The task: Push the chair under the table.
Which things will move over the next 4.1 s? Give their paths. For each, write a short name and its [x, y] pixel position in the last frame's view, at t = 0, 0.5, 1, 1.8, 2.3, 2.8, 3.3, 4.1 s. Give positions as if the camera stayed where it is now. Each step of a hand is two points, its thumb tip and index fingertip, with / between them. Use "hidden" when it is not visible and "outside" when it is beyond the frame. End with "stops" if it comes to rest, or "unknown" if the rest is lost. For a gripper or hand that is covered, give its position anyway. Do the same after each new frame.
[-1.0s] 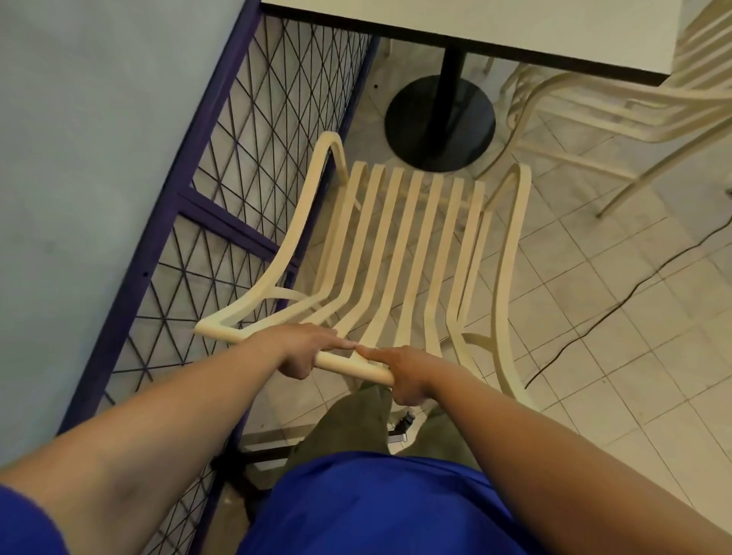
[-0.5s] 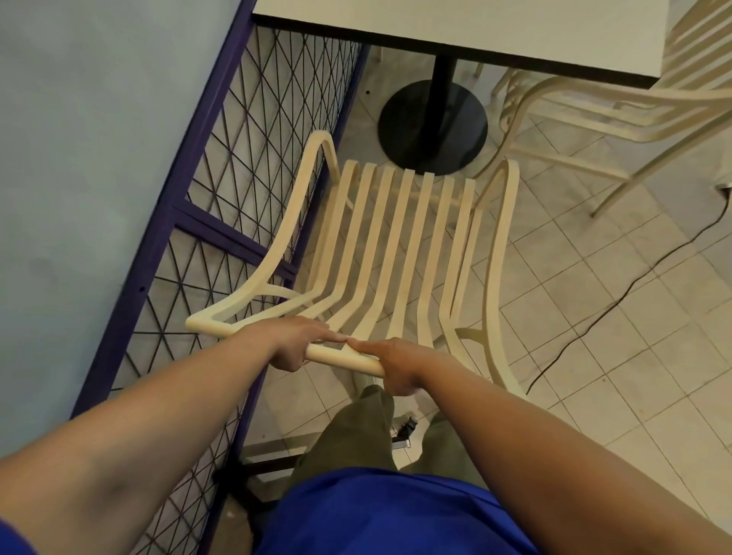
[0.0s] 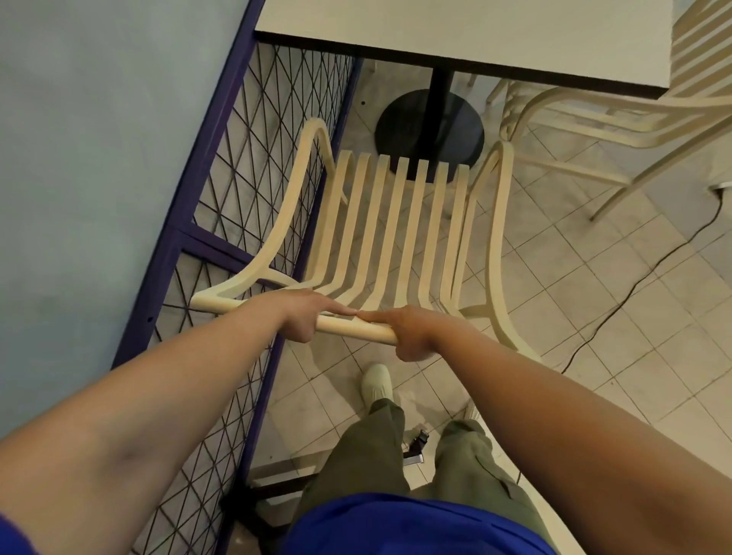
cream slatted plastic armchair: [381, 243] [378, 241] [377, 204] [387, 167] [376, 160] [379, 161] [376, 172] [383, 160]
left hand: [305, 329]/[359, 309] [277, 327]/[343, 305] [277, 275]/[335, 264] [288, 241]/[341, 225] [284, 227]/[337, 214] [274, 228]/[334, 215] [273, 241]/[329, 227] [281, 225]/[335, 212]
right hand: [397, 348]/[359, 308] [435, 358]/[388, 315] [426, 310]/[383, 274] [436, 267]/[392, 233] [428, 255]/[389, 222] [435, 259]/[397, 226] [433, 275]/[396, 239] [438, 258]/[404, 227]

